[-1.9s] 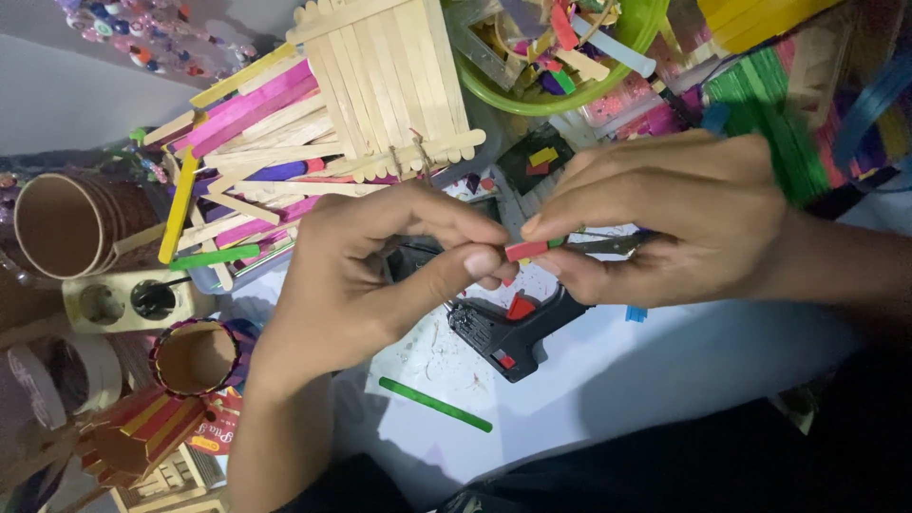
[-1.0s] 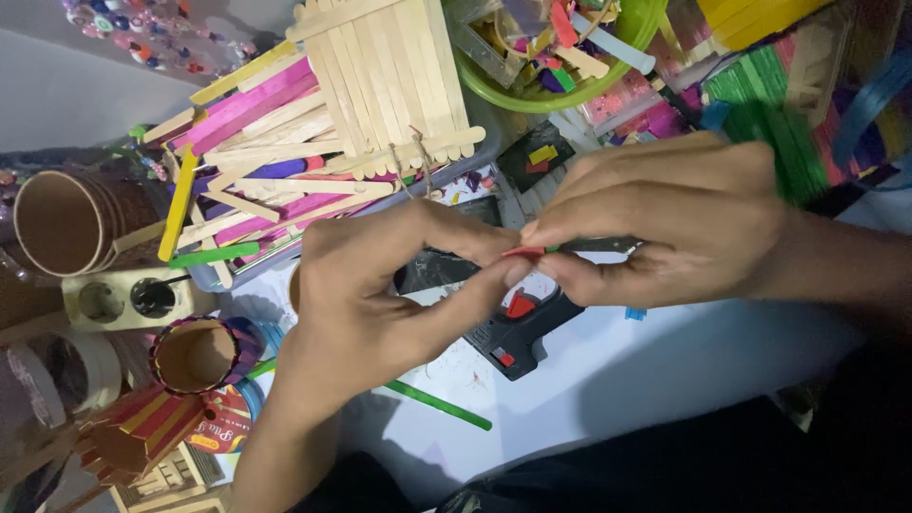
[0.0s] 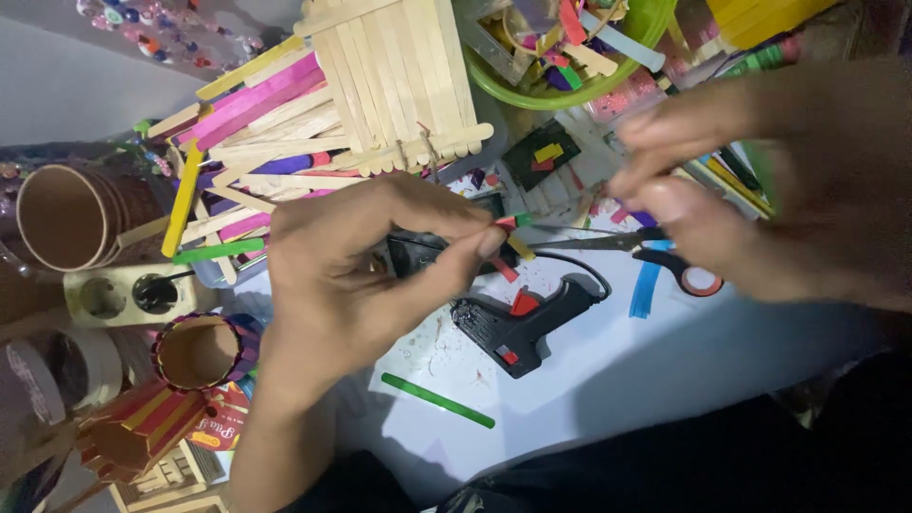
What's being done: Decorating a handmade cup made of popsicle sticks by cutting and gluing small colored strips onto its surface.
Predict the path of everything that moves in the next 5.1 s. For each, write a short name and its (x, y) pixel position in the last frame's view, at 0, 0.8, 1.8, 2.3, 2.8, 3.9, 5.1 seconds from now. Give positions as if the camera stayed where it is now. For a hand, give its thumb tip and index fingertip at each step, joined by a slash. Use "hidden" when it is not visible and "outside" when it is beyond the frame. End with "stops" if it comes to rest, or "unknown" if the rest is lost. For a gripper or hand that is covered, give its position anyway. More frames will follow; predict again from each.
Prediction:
black scissors with red-lined handles: (638, 245) (644, 247) (536, 229) (534, 233) (535, 231) (537, 230) (597, 120)
short red popsicle stick piece: (504, 224) (494, 212) (473, 198) (485, 198) (492, 193) (493, 199) (503, 207)
short green popsicle stick piece: (522, 219) (510, 206) (496, 188) (503, 186) (511, 185) (508, 189) (505, 199)
left hand: (498, 247)/(485, 227) (487, 225)/(468, 220) (463, 220)/(440, 205) (480, 215)/(454, 202) (486, 216)/(456, 209) (487, 223)/(461, 210) (492, 224)/(473, 201)
right hand: (651, 194)/(625, 112) (697, 282)/(668, 230) (562, 335)/(533, 165) (569, 338)/(537, 169) (583, 348)/(535, 172) (554, 325)/(541, 179) (566, 215)/(607, 48)

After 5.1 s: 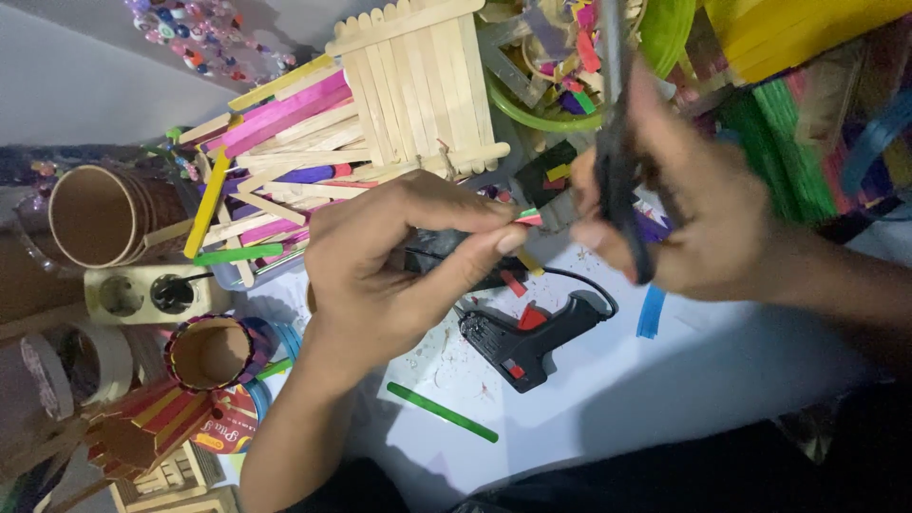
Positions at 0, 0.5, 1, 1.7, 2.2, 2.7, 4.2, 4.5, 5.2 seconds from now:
black scissors with red-lined handles: (616, 143) (611, 211) (576, 255) (596, 248) stops
short red popsicle stick piece: (526, 221) (507, 241) (512, 238) (533, 254) hidden hidden hidden hidden hidden
short green popsicle stick piece: (529, 214) (510, 233) (518, 231) (540, 245) hidden hidden hidden hidden (537, 211)
left hand: (514, 237)/(498, 214) (496, 250)/(486, 223) (503, 246)/(520, 223) (529, 265)/(534, 245) (445, 266)/(456, 269) (451, 261)/(462, 264) (467, 265)/(464, 266) (467, 265)/(464, 265) (465, 262)/(473, 257)
right hand: (581, 232)/(629, 76) (652, 268)/(570, 171) (669, 248)/(546, 246) (554, 265)/(543, 225) (511, 234)/(508, 231) (508, 219)/(527, 235) (503, 209)/(526, 232) (498, 222)/(523, 237) (544, 211)/(532, 188)

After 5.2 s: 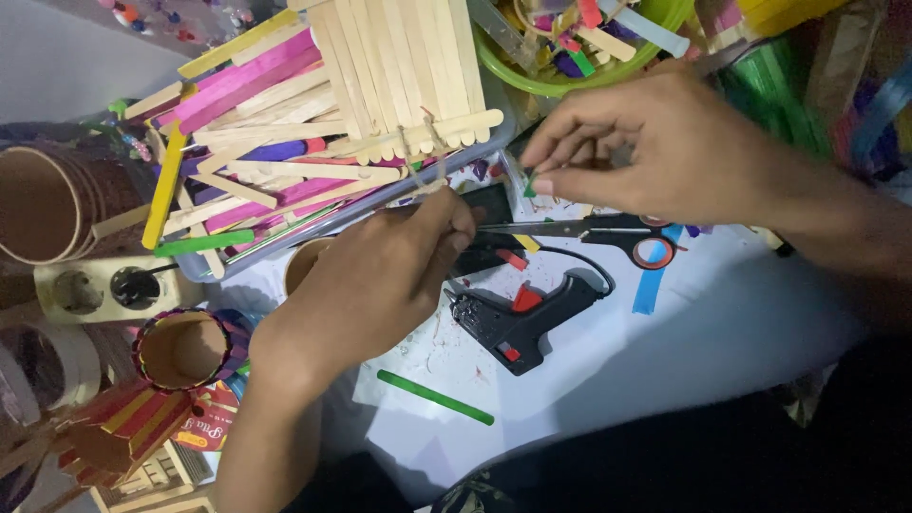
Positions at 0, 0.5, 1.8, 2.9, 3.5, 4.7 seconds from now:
short red popsicle stick piece: hidden (483, 221) (517, 233) (438, 174) (466, 187) (544, 221)
short green popsicle stick piece: (530, 187) (546, 151) (558, 138) stops
longer red popsicle stick piece: (512, 258) (512, 258) (512, 258) (511, 256) (522, 262) (550, 214)
left hand: (454, 243)/(463, 238) (474, 240)/(487, 205) (506, 246)/(500, 235) (427, 186)/(421, 172) (451, 199)/(458, 186) (540, 248)/(538, 201)
right hand: (538, 186)/(524, 161) (556, 137)/(554, 130) (525, 243)/(529, 217) (526, 251)/(522, 240) (524, 265)/(514, 258) (554, 224)/(554, 187)

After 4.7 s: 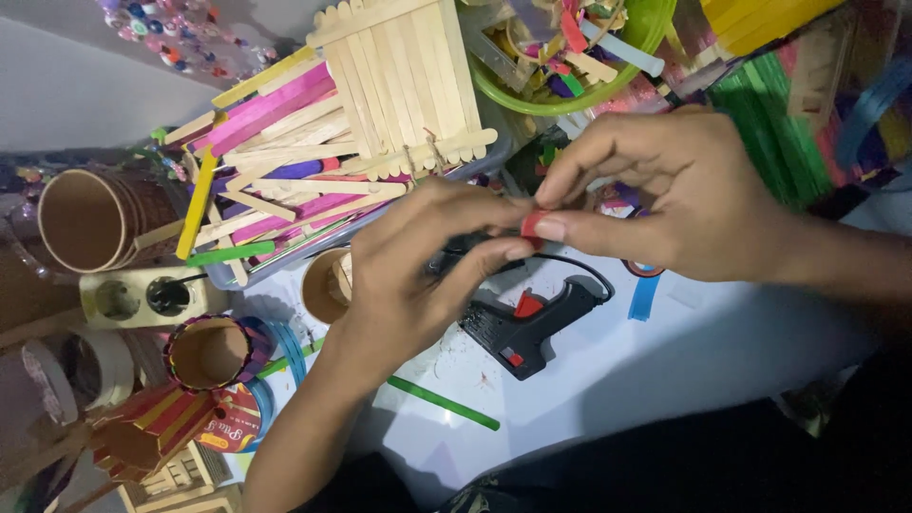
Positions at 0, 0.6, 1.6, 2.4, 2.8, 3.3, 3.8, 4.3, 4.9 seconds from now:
short red popsicle stick piece: (529, 228) (524, 261) (520, 248) (531, 262) (535, 247) (535, 245) (530, 239) (522, 222) (532, 249)
longer red popsicle stick piece: (537, 222) (536, 257) (545, 245) (543, 249) (547, 223) (543, 229) (538, 229) (533, 217) (539, 241)
left hand: (527, 252)/(523, 209) (539, 281)/(532, 245) (513, 256)/(512, 228) (516, 267)/(528, 246) (520, 260)/(520, 240) (524, 260)/(521, 242) (524, 257)/(532, 237) (512, 235)/(512, 233) (525, 265)/(534, 249)
right hand: (543, 232)/(541, 197) (542, 262)/(540, 230) (535, 263)/(534, 227) (544, 262)/(538, 242) (550, 245)/(541, 228) (533, 253)/(538, 233) (549, 250)/(541, 232) (531, 223)/(533, 197) (551, 252)/(531, 232)

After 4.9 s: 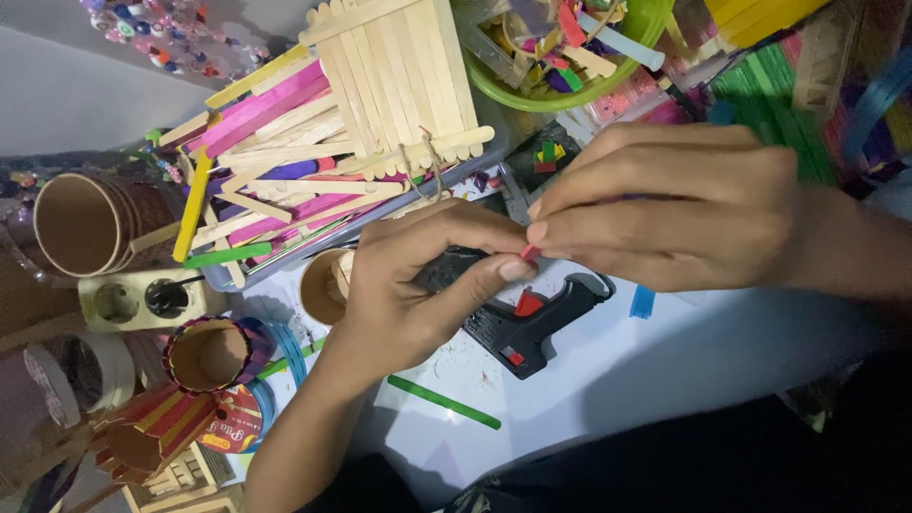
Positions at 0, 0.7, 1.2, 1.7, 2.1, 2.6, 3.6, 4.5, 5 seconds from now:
short red popsicle stick piece: (529, 252) (540, 269) (540, 267) (537, 266) (548, 246) (563, 219) (571, 259) (574, 248) (577, 244)
longer red popsicle stick piece: (534, 245) (557, 239) (557, 238) (557, 244) (563, 232) (572, 215) (587, 253) (583, 243) (586, 239)
left hand: (522, 268)/(531, 252) (530, 285)/(534, 261) (528, 285)/(541, 262) (530, 285)/(535, 272) (558, 247)/(544, 260) (563, 238)/(559, 218) (565, 273)/(555, 246) (555, 254)/(559, 231) (580, 260)/(566, 242)
right hand: (548, 256)/(527, 235) (559, 280)/(537, 256) (557, 266)/(538, 254) (556, 272)/(537, 260) (582, 245)/(565, 215) (570, 219)/(578, 192) (579, 265)/(580, 227) (598, 256)/(602, 235) (587, 256)/(606, 228)

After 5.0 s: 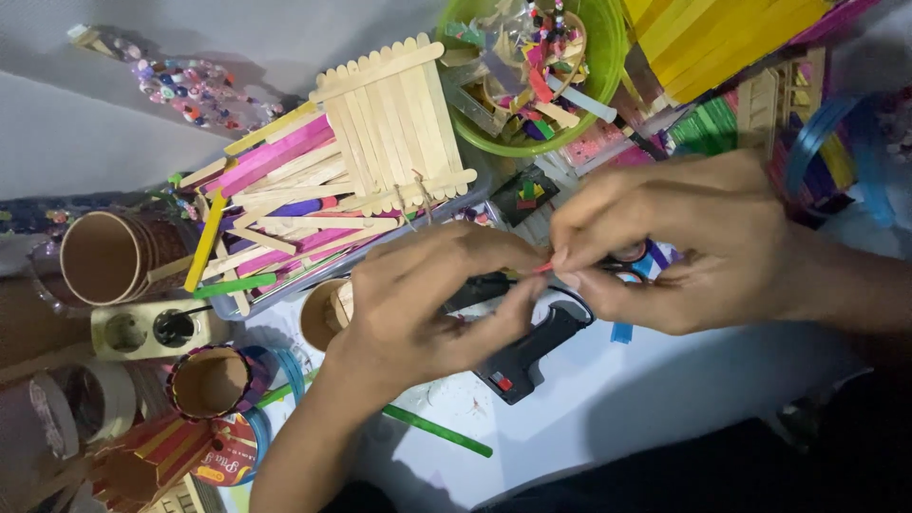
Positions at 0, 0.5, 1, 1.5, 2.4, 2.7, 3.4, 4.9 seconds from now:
black scissors with red-lined handles: (606, 264) (606, 264) (606, 264) (566, 269) (486, 265) (493, 261) (503, 250) (503, 244)
short red popsicle stick piece: (543, 268) (518, 242) (492, 216) (478, 220) (428, 223) (455, 219) (467, 212) (468, 214)
longer red popsicle stick piece: (550, 264) (529, 237) (507, 210) (492, 214) (444, 211) (471, 210) (479, 205) (481, 207)
left hand: (545, 280)/(532, 266) (541, 270)/(537, 252) (474, 228)/(468, 221) (464, 234)/(453, 224) (413, 237)/(397, 228) (443, 234)/(428, 220) (458, 230)/(438, 217) (457, 227)/(444, 219)
right hand: (554, 279)/(567, 254) (549, 254)/(555, 240) (621, 236)/(592, 207) (627, 278)/(577, 260) (537, 359)/(498, 198) (545, 356)/(502, 175) (561, 351)/(514, 179) (539, 337)/(511, 183)

